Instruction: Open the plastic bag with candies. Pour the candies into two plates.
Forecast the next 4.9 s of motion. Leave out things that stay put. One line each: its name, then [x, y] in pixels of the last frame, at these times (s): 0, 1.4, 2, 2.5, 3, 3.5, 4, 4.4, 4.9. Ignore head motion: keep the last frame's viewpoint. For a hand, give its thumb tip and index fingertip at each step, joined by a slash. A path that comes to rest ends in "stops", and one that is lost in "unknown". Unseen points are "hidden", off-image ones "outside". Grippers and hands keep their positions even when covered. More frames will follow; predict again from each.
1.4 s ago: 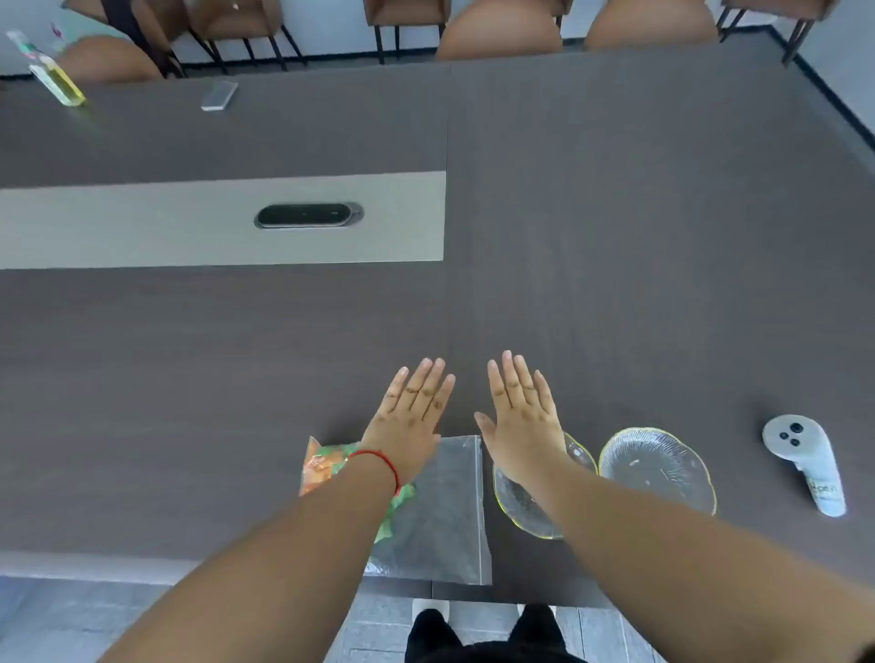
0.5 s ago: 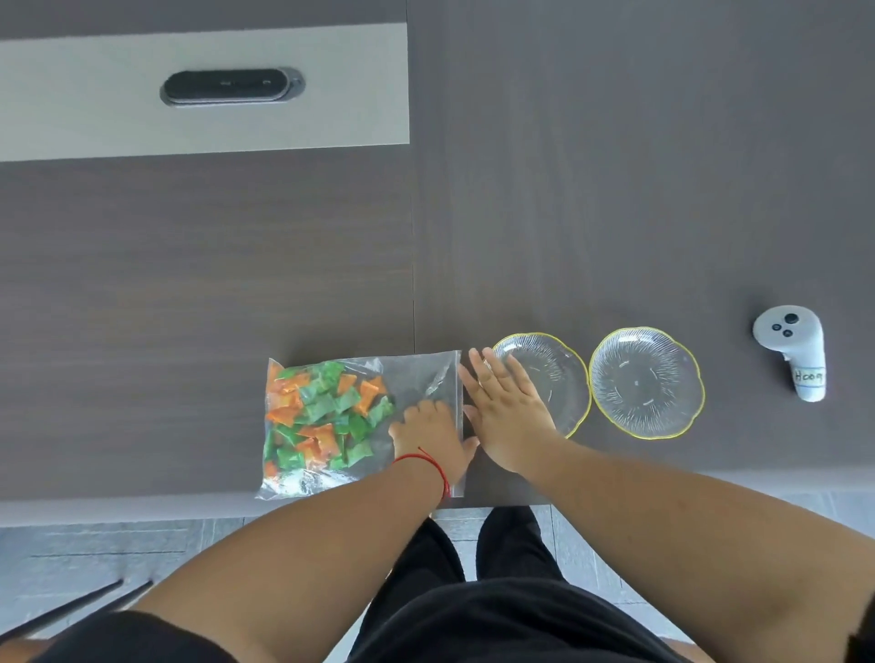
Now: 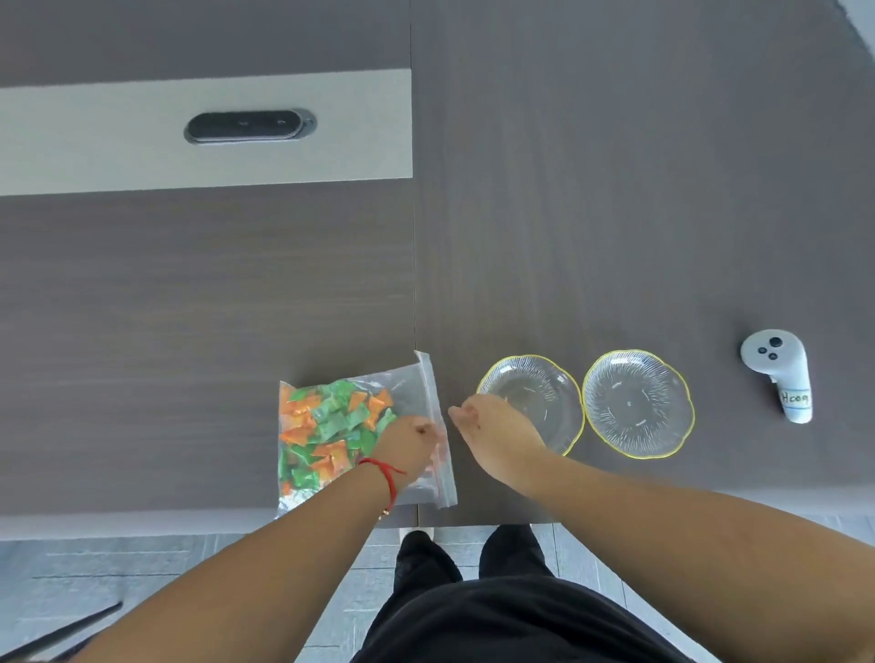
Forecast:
clear plastic zip bag: [361, 431] [377, 418] [371, 414] [392, 374] [482, 380] [493, 394] [497, 371] [485, 386] [479, 382]
left hand: [427, 430]/[443, 443] [378, 386]/[390, 395] [354, 346]/[351, 370] [402, 429]/[385, 427] [344, 391]/[358, 397] [374, 350]/[375, 371] [383, 322]/[389, 331] [363, 336]/[368, 349] [362, 338]/[369, 346]
right hand: [456, 411]/[464, 432] [421, 357]/[420, 377] [381, 391]/[389, 363] [325, 321]/[361, 361] [553, 305]/[568, 324] [588, 378]/[573, 371] [582, 379]/[581, 365] [575, 383]/[563, 370] [563, 390]/[552, 375]

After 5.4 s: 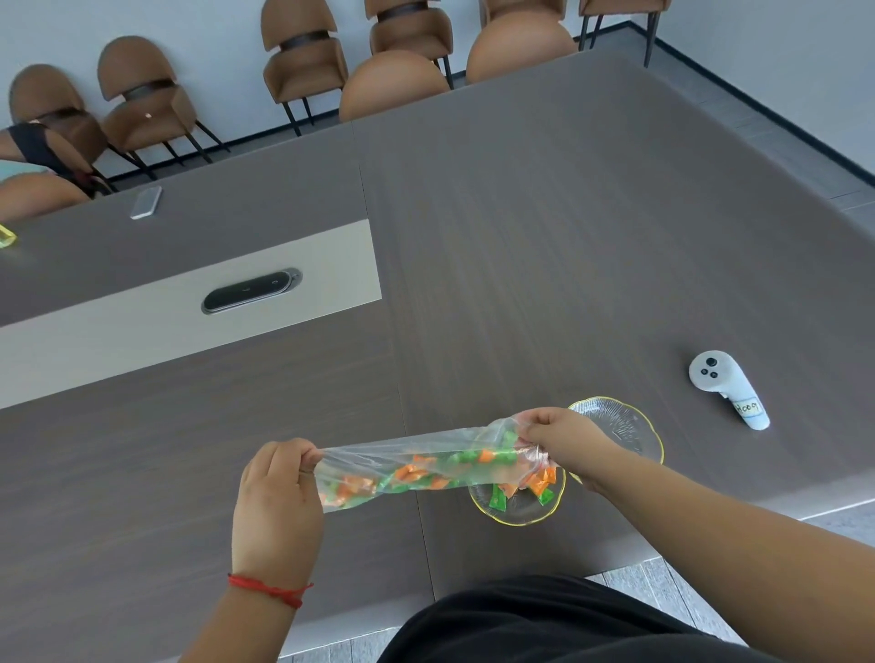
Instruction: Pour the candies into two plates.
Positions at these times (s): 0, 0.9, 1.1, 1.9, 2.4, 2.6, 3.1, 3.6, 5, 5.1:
clear plastic zip bag: [429, 463] [431, 464] [466, 442] [560, 409] [559, 403] [563, 398] [561, 397] [565, 390] [539, 304] [539, 308]
left hand: [302, 457]/[316, 462] [299, 466]/[308, 467] [356, 413]/[365, 422] [541, 316]/[530, 332] [560, 297]/[554, 313] [580, 291]/[567, 310] [624, 277]/[607, 296] [666, 265]/[633, 286] [550, 237]/[538, 249] [507, 260]/[507, 269]
right hand: [522, 435]/[509, 435] [531, 434]/[513, 419] [593, 418]/[581, 402] [684, 443]/[669, 429] [679, 437]/[666, 430] [679, 438]/[666, 428] [679, 436]/[671, 421] [688, 438]/[677, 427] [654, 330]/[651, 317] [648, 331]/[641, 317]

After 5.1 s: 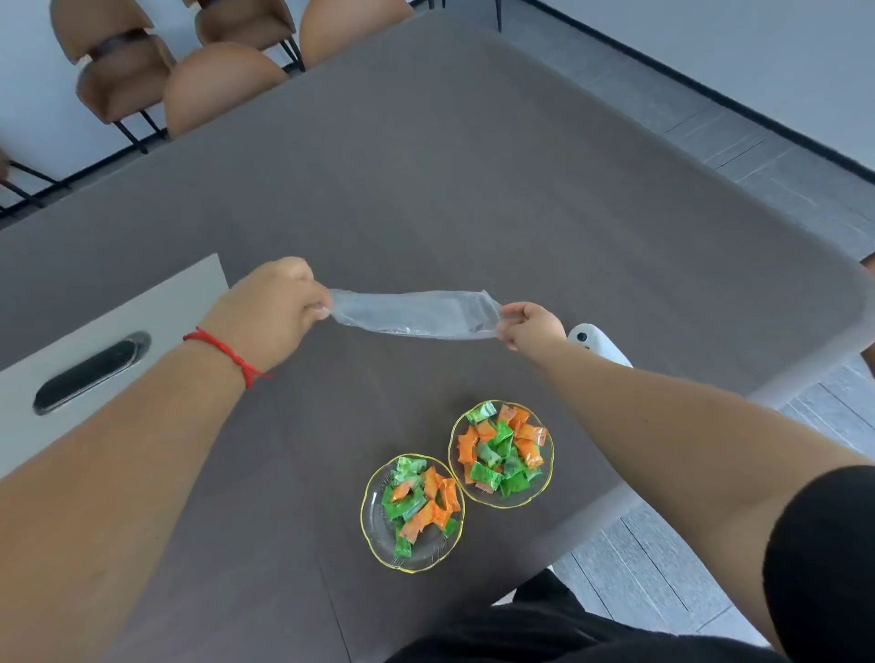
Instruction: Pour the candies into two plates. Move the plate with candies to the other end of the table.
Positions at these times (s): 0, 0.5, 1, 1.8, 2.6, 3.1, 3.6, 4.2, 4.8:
clear plastic zip bag: [416, 314] [406, 353] [412, 359] [412, 359] [412, 359] [412, 359] [412, 359] hidden hidden
gold-rimmed glass plate: [412, 513] [412, 513] [413, 512] [254, 484] [95, 327] [172, 318] stops
gold-rimmed glass plate: [500, 454] [500, 454] [501, 452] [381, 414] [201, 264] [246, 276] [243, 280] [241, 278] [236, 277]
left hand: [315, 305]/[320, 314] [331, 446]/[327, 409] [370, 518]/[372, 523] [211, 498]/[230, 510] [49, 341]/[80, 357] [140, 334]/[160, 342] [142, 335]/[156, 338] [135, 335]/[142, 343] [131, 334]/[138, 342]
right hand: [509, 328]/[500, 313] [505, 359]/[487, 345] [524, 412]/[526, 413] [423, 372]/[433, 387] [249, 237]/[256, 256] [282, 257]/[287, 271] [279, 260]/[283, 274] [275, 265]/[283, 260] [269, 261]/[283, 250]

